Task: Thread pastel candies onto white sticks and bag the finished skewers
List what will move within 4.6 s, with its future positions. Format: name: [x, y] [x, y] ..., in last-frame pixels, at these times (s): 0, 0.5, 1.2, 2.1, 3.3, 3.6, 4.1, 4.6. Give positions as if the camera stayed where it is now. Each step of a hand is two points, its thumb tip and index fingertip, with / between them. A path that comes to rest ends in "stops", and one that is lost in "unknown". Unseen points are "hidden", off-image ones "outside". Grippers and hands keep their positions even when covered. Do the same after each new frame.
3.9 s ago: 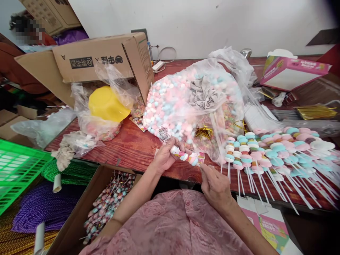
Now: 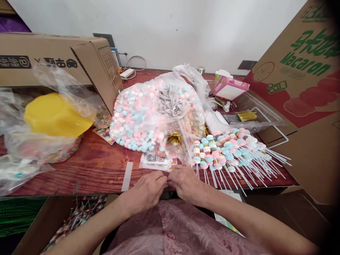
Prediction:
candy skewer in printed wrapper: [166, 184] [165, 177] [147, 174] [159, 175] [158, 179] [154, 179] [155, 181] [154, 184]
left hand: [163, 185]/[164, 190] [162, 180]/[165, 186] [154, 166]/[156, 171] [169, 166]/[170, 170] [171, 165]/[170, 170] [164, 163]/[167, 165] [165, 171]/[167, 174] [163, 175]/[164, 179]
right hand: [171, 183]/[172, 189] [180, 172]/[178, 176] [198, 124]/[197, 126] [191, 131]/[189, 132] [165, 153]/[162, 155] [166, 167]/[160, 171] [169, 169]/[165, 173] [168, 172]/[164, 175]

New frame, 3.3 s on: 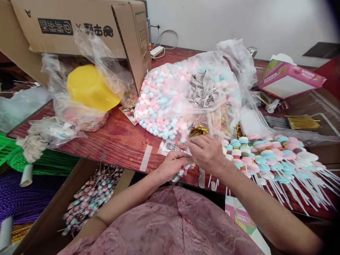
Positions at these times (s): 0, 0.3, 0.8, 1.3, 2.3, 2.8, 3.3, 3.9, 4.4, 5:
candy skewer in printed wrapper: [181, 171] [176, 169] [178, 172] [176, 174] [184, 167] [184, 174] [170, 197] [176, 191] [193, 153] [180, 106]
gold twist tie: hidden [191, 157] [191, 159] [193, 159] [195, 160] [197, 164] hidden hidden hidden hidden
left hand: [196, 159]/[192, 164] [189, 156]/[190, 158] [189, 165]/[188, 167] [185, 167]/[185, 171] [191, 161]/[191, 165] [195, 170]/[192, 175] [191, 209]/[190, 201] [182, 195]/[188, 180] [196, 184]/[202, 187] [181, 136]/[180, 134]
right hand: [191, 145]/[187, 147] [190, 161]/[183, 163] [192, 163]/[188, 166] [190, 165]/[186, 167] [195, 165]/[195, 162] [191, 172]/[189, 176] [204, 207]/[193, 208] [195, 196]/[188, 199] [199, 156]/[202, 165] [197, 151]/[201, 159]

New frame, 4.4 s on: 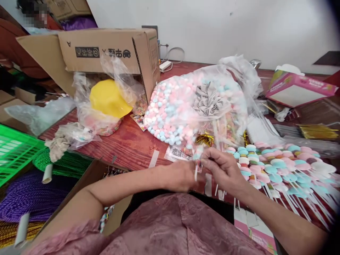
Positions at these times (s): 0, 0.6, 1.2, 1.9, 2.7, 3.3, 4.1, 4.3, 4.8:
candy skewer in printed wrapper: [197, 157] [185, 114] [185, 114] [177, 108] [177, 160] [172, 196] [170, 192] [156, 179] [151, 175]
gold twist tie: hidden hidden [194, 158] hidden hidden [178, 173] [178, 173] [178, 173] [178, 169]
left hand: [201, 188]/[206, 191] [185, 141]/[184, 140] [197, 151]/[192, 157] [185, 112]/[183, 114] [186, 145]/[182, 147] [186, 200]/[181, 204] [172, 189]/[169, 196] [164, 175]/[160, 184] [160, 165]/[161, 169]
right hand: [203, 160]/[206, 170] [201, 157]/[205, 165] [200, 153]/[203, 160] [189, 117]/[191, 121] [198, 155]/[192, 156] [189, 187]/[190, 193] [180, 182]/[180, 190] [185, 165]/[182, 168] [183, 163]/[181, 168]

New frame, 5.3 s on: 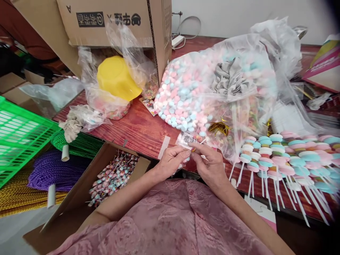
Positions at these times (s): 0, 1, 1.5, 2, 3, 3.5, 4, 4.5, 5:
candy skewer in printed wrapper: [184, 159] [187, 183] [188, 192] [198, 176] [198, 159] hidden hidden hidden hidden
gold twist tie: [193, 149] [209, 187] [210, 206] [208, 189] [206, 164] hidden hidden hidden hidden
clear printed candy wrapper: hidden hidden hidden hidden hidden [222, 147] [222, 147] [226, 145] [237, 149]
left hand: [192, 153]/[189, 160] [207, 186]/[203, 182] [208, 209]/[203, 198] [198, 183]/[198, 179] [201, 163]/[204, 164] [124, 169]/[126, 164] [196, 149]/[194, 150] [192, 148]/[194, 150] [197, 147]/[197, 152]
right hand: [194, 152]/[187, 146] [217, 184]/[206, 186] [221, 205]/[200, 200] [212, 186]/[207, 191] [204, 160]/[206, 165] [193, 174]/[190, 178] [228, 191]/[221, 192] [215, 181]/[208, 184] [241, 179]/[232, 178]

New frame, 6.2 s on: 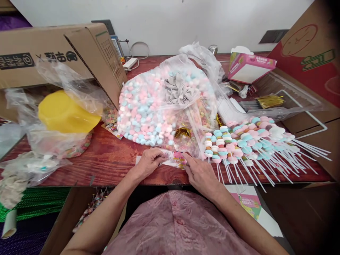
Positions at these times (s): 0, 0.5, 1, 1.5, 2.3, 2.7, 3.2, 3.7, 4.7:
clear printed candy wrapper: [170, 155] [169, 155] [175, 160] [169, 165] [159, 165] [161, 168] [161, 167] [163, 167] [171, 185]
pastel candy skewer: hidden hidden [233, 149] [221, 153] [198, 160] [198, 162] [195, 163] [182, 162] [190, 169]
left hand: [166, 158]/[165, 160] [165, 158]/[163, 162] [167, 159]/[164, 160] [168, 160]/[163, 161] [167, 162]/[164, 163] [168, 162]/[164, 164] [168, 163]/[165, 164] [166, 164]/[165, 166] [169, 171]/[164, 170]
right hand: [188, 164]/[181, 155] [203, 159]/[196, 159] [246, 161]/[230, 157] unknown

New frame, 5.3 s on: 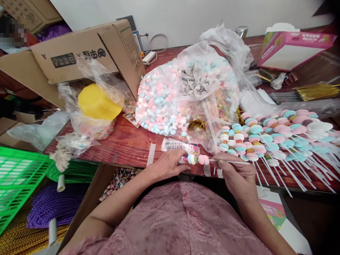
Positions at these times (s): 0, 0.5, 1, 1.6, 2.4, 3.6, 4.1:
clear printed candy wrapper: [183, 159] [183, 164] [186, 164] [181, 162] [184, 162] [178, 164] [177, 165]
pastel candy skewer: [195, 159] [190, 163] [190, 162] [189, 160] [189, 158] [181, 162] [179, 164]
left hand: [189, 168]/[187, 157] [194, 173]/[192, 167] [195, 170]/[191, 167] [186, 169]/[182, 163] [193, 173]/[189, 163] [189, 177]/[185, 160] [192, 176]/[184, 173]
right hand: [220, 162]/[218, 160] [209, 159]/[205, 161] [199, 156]/[198, 162] [201, 153]/[202, 161] [198, 150]/[197, 156] [182, 157]/[184, 165] [184, 156]/[187, 163]

